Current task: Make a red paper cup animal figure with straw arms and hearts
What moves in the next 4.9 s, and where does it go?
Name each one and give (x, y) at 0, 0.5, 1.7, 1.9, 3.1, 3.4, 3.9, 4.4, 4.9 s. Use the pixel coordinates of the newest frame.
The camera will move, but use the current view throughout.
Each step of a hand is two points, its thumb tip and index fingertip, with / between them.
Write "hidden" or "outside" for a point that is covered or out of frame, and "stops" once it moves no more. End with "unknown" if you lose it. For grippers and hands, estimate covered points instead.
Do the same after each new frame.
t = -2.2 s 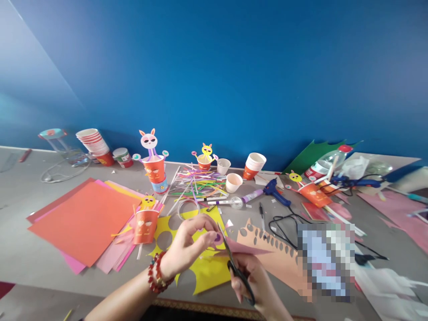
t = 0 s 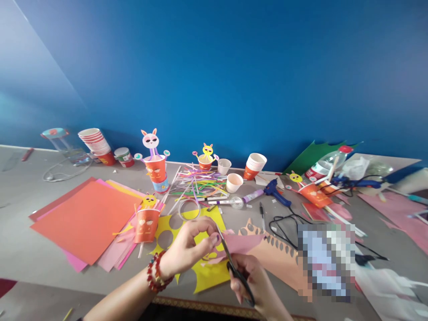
black-handled scissors: (231, 260) (237, 256) (250, 222) (229, 236) (215, 233) (217, 235) (216, 240) (216, 256) (216, 256)
pink paper circle with purple heart: (217, 239) (213, 238) (195, 237) (197, 237) (195, 232) (195, 239) (194, 241) (194, 241) hidden
left hand: (220, 234)/(215, 247) (215, 233)/(211, 244) (194, 233)/(193, 242) (196, 231)/(196, 242) (197, 231)/(197, 234) (193, 235)/(198, 241) (185, 235)/(196, 239) (189, 229)/(195, 230) (178, 224)/(184, 209)
right hand: (223, 282)/(234, 281) (235, 275)/(235, 276) (249, 227)/(251, 218) (236, 242)/(236, 240) (224, 237)/(225, 229) (223, 239)/(225, 234) (222, 242)/(225, 239) (204, 225)/(204, 227) (193, 227)/(188, 223)

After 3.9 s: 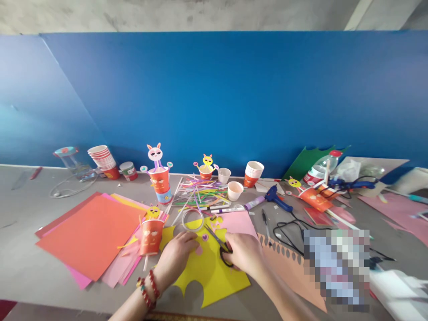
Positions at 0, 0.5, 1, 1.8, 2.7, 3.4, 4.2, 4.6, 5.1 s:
black-handled scissors: (220, 243) (212, 237) stops
white tape roll: (193, 219) (193, 219) (191, 220) (211, 252) (216, 253) (214, 252) (205, 242) (204, 240) (205, 244)
left hand: (190, 246)/(201, 250) (193, 239)/(200, 240) (182, 234)/(187, 218) (199, 255)/(204, 257) (210, 264)/(210, 269) (211, 263)/(213, 263) (208, 255)/(216, 255) (210, 256)/(216, 253) (206, 255)/(215, 254)
right hand: (227, 252)/(230, 249) (207, 234)/(208, 236) (197, 237)/(192, 233) (229, 250)/(229, 249) (231, 240)/(220, 253) (230, 241)/(222, 239) (220, 256)/(219, 260) stops

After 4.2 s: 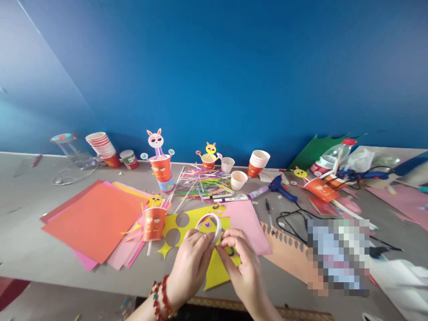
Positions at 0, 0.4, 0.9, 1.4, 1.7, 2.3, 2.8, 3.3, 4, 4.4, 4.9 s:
white tape roll: (209, 230) (207, 229) (209, 232) (206, 229) (206, 229) (208, 232) (204, 224) (187, 222) stops
left hand: (211, 243)/(219, 243) (214, 244)/(220, 241) (209, 243)/(218, 242) (207, 241)/(216, 243) (207, 240)/(216, 242) (207, 239)/(215, 247) (200, 237)/(205, 224) (191, 234)/(200, 225) (190, 245)/(203, 242) (192, 245)/(203, 241) (185, 237)/(192, 227)
right hand: (224, 244)/(223, 248) (224, 241)/(221, 245) (224, 243)/(222, 248) (217, 243)/(217, 244) (215, 242)/(217, 243) (219, 244)/(216, 249) (225, 240)/(223, 242) (217, 232)/(219, 238) (205, 232)/(204, 238) stops

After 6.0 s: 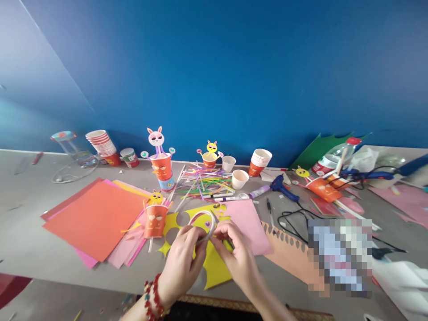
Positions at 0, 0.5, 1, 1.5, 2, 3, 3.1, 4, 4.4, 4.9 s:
pink paper circle with purple heart: (207, 224) (207, 224) (207, 224) hidden hidden hidden hidden hidden (216, 221) (219, 219)
white tape roll: (202, 226) (203, 229) (190, 218) (188, 219) stops
left hand: (203, 240)/(207, 243) (201, 239)/(203, 245) (190, 225)/(192, 228) (195, 230)/(199, 226) (210, 239)/(220, 224) (215, 239)/(219, 222) (216, 239)/(220, 221) (215, 241)/(221, 223) (213, 228)/(213, 224) (217, 218)/(216, 226)
right hand: (214, 236)/(214, 237) (213, 238)/(215, 247) (229, 228)/(228, 233) (220, 219)/(215, 213) (220, 218)/(218, 222) (222, 218)/(219, 221) (222, 218)/(219, 221) (223, 220)/(221, 222) (217, 220)/(219, 223) (219, 215)/(221, 224)

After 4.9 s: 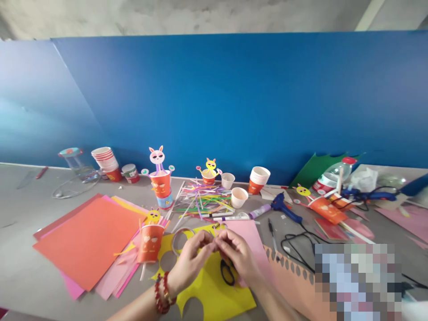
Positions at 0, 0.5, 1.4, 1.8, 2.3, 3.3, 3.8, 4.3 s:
pink paper circle with purple heart: (216, 241) (216, 241) (214, 242) (213, 243) (214, 243) (214, 250) (218, 239) (214, 242)
left hand: (214, 240)/(213, 249) (214, 243)/(213, 252) (209, 247)/(210, 253) (209, 248)/(211, 254) (211, 245)/(211, 253) (217, 247)/(211, 251) (215, 248)/(213, 237) (154, 236)/(138, 221)
right hand: (216, 237)/(219, 247) (218, 238)/(219, 249) (220, 245)/(213, 247) (220, 247)/(213, 249) (231, 233)/(227, 233) (217, 246)/(218, 246) (220, 238)/(222, 245) (218, 241)/(220, 248)

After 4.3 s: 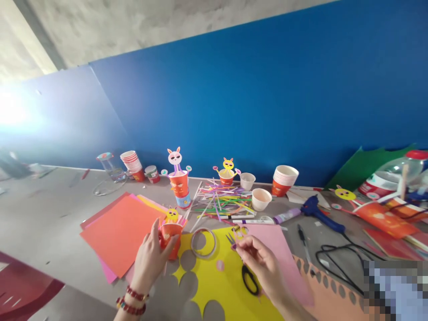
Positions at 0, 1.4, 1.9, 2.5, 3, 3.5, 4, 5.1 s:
pink paper circle with purple heart: (234, 246) (253, 242) (253, 241) (254, 244) (259, 242) (253, 236) (252, 234) (255, 236)
red cup figure with yellow animal head and straw arms: (171, 240) (224, 259) (225, 259) (225, 259) (227, 261) (234, 271) stops
left hand: (174, 234)/(159, 218) (232, 257)/(220, 227) (232, 259)/(220, 225) (232, 258)/(223, 230) (234, 262)/(221, 227) (240, 278)/(225, 232) stops
right hand: (238, 246)/(241, 253) (256, 240)/(264, 250) (256, 238)/(264, 250) (256, 240)/(265, 251) (266, 231)/(264, 236) (258, 238)/(257, 240) stops

